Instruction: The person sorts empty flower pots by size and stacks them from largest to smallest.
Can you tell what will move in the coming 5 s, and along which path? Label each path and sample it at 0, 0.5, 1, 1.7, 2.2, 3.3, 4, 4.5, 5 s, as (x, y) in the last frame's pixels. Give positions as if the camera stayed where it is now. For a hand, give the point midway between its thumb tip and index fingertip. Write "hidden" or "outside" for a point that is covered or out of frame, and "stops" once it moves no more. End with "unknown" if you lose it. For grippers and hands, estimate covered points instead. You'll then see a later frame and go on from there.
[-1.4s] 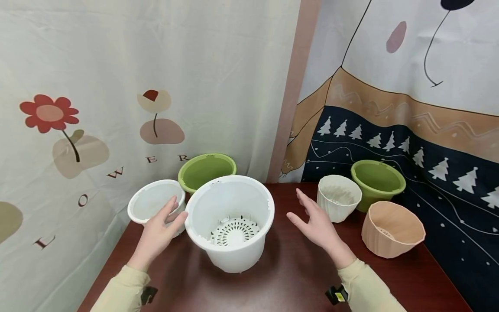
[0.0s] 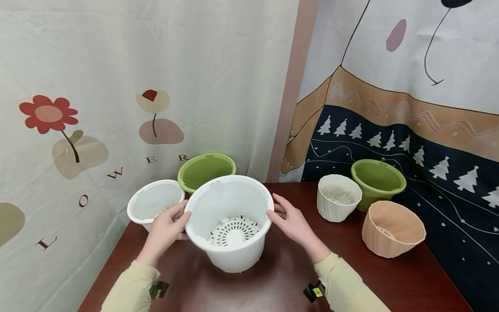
large white flower pot: (230, 223) (230, 223) (240, 220) (266, 207) (273, 204) stops
left hand: (182, 207) (182, 207) (193, 204) (221, 190) (229, 187) (218, 194) (191, 194) (190, 190) (191, 189)
right hand: (263, 203) (261, 203) (271, 200) (297, 188) (302, 186) stops

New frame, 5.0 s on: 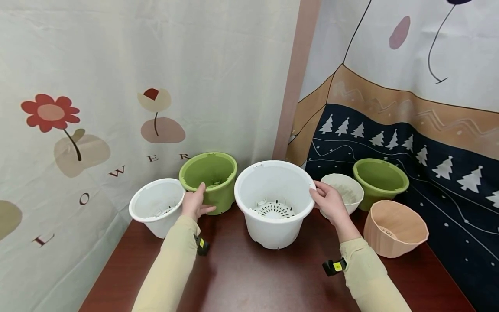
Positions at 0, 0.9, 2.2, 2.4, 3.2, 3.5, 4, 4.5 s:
green flower pot: (209, 183) (211, 182) (205, 156) (205, 150) (217, 137) (226, 136) (249, 143) (264, 160)
left hand: (192, 188) (190, 193) (178, 173) (176, 167) (183, 153) (189, 150) (208, 153) (224, 163)

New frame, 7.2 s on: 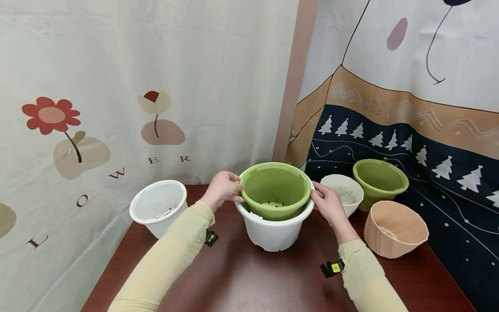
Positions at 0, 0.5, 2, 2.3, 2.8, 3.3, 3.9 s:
left hand: (235, 185) (234, 185) (226, 178) (219, 183) (207, 187) (188, 186) (166, 190)

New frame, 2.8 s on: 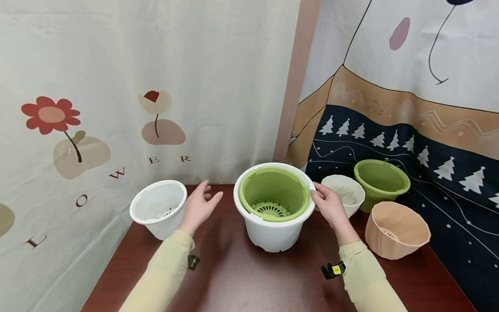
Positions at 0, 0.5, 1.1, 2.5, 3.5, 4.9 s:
left hand: (207, 187) (188, 186) (166, 190) (123, 201) (123, 206) (125, 214)

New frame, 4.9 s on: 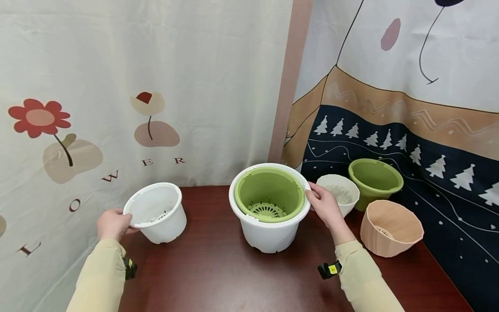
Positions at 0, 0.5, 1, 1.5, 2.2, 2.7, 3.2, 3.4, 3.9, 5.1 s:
small white round-rimmed flower pot: (155, 212) (157, 212) (160, 208) (167, 197) (173, 184) (176, 175) (179, 166) (181, 163) (188, 157) (221, 149)
left hand: (119, 217) (119, 218) (122, 215) (129, 202) (135, 188) (138, 178) (140, 168) (141, 164) (147, 157) (182, 143)

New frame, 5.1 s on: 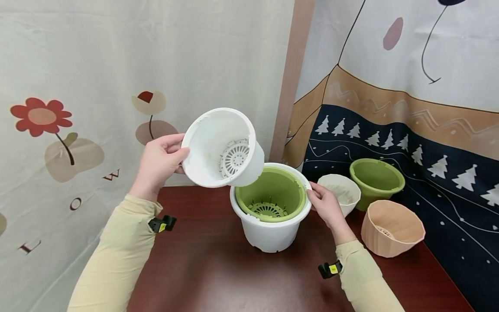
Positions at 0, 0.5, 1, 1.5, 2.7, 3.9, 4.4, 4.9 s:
small white round-rimmed flower pot: (222, 148) (236, 149) (247, 154) (258, 164) (268, 183) (271, 188) stops
left hand: (183, 142) (198, 142) (209, 145) (223, 152) (235, 171) (239, 178) stops

